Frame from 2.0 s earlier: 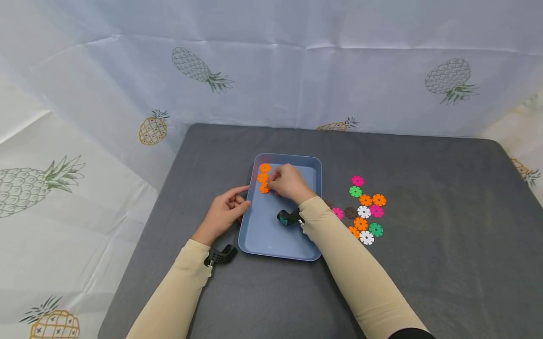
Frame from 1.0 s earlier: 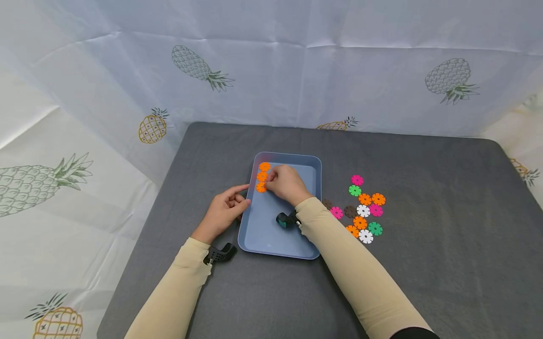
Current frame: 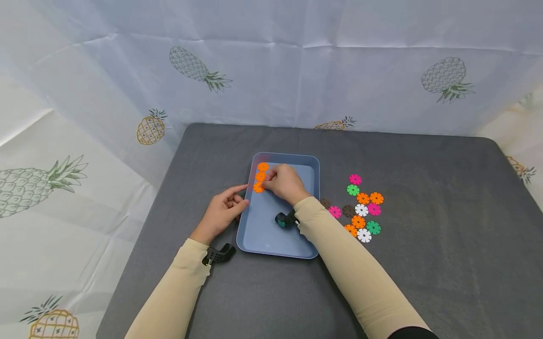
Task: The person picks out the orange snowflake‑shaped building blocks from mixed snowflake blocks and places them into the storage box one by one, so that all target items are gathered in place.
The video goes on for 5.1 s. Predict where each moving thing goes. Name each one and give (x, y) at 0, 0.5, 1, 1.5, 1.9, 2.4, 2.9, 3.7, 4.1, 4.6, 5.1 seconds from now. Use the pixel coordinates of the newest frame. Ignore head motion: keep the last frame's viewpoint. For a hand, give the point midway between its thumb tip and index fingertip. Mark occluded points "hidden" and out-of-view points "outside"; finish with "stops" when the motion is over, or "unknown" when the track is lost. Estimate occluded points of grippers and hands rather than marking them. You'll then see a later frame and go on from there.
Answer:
right hand: (263, 186) (263, 181) (258, 180) (267, 183) (270, 193) (286, 208) (306, 217) (331, 232) (334, 236) (337, 240) (339, 239)

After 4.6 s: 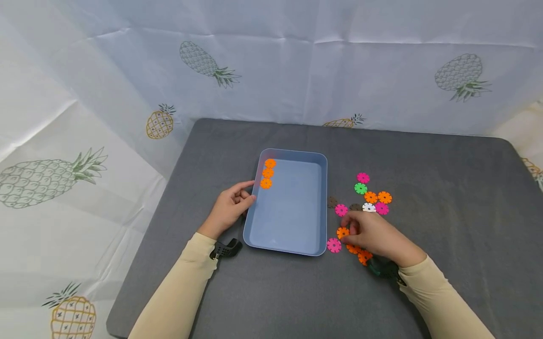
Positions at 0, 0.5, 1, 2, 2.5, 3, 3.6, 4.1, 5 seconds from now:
orange snowflake block: (343, 234) (343, 233) (340, 229) (318, 209) (303, 204) (289, 202) (281, 195) (275, 192) (265, 193)
right hand: (344, 238) (346, 237) (343, 234) (324, 212) (309, 207) (294, 204) (285, 197) (278, 193) (266, 192)

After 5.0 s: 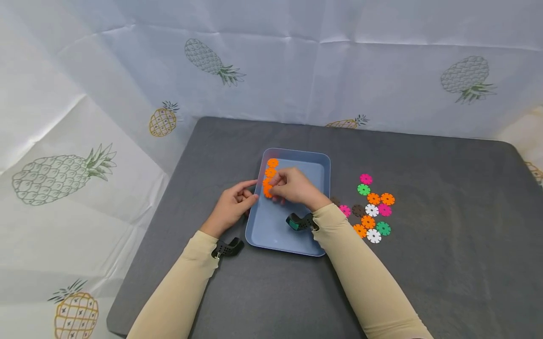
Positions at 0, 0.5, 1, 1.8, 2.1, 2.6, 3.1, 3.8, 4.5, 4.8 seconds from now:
right hand: (270, 192) (273, 196) (272, 195) (272, 194) (272, 194) (272, 193) (271, 193) (271, 211) (299, 228) (309, 233)

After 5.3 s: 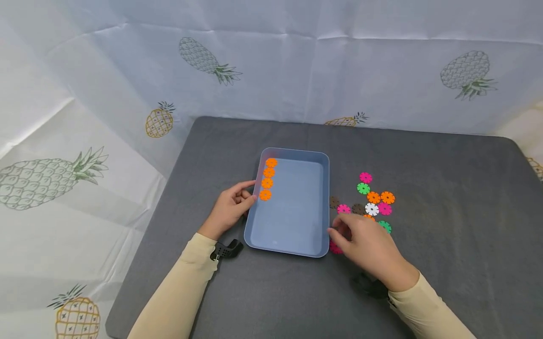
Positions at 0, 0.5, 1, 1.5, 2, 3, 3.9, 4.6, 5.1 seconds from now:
orange snowflake block: (359, 230) (359, 230) (358, 229) (356, 235) (355, 237) (335, 226) (311, 214) (292, 208) (282, 203)
right hand: (333, 236) (353, 237) (359, 233) (359, 238) (357, 240) (338, 229) (314, 215) (294, 209) (283, 203)

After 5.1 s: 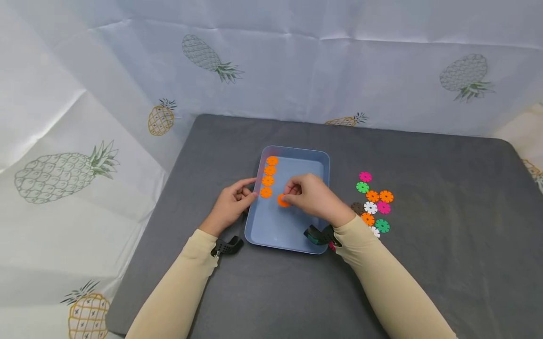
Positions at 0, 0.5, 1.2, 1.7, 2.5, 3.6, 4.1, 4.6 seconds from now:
orange snowflake block: (283, 201) (273, 198) (264, 202) stops
right hand: (284, 201) (273, 198) (265, 201) (266, 205) (268, 203) (269, 196) (274, 203) (297, 215)

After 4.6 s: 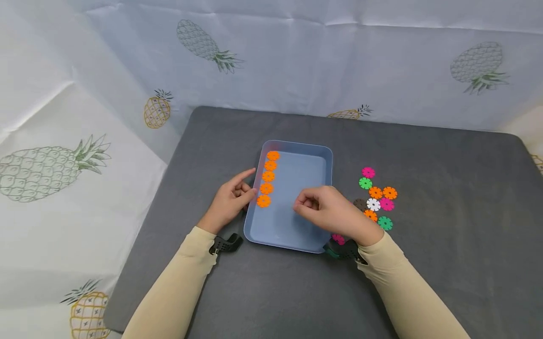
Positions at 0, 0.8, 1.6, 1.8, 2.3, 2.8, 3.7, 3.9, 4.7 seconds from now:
orange snowflake block: hidden (356, 245) (356, 245) (356, 245) (350, 246) (351, 245) (355, 212) (347, 207) (309, 198)
right hand: (297, 213) (343, 223) (354, 242) (357, 246) (355, 251) (354, 250) (362, 215) (354, 210) (315, 200)

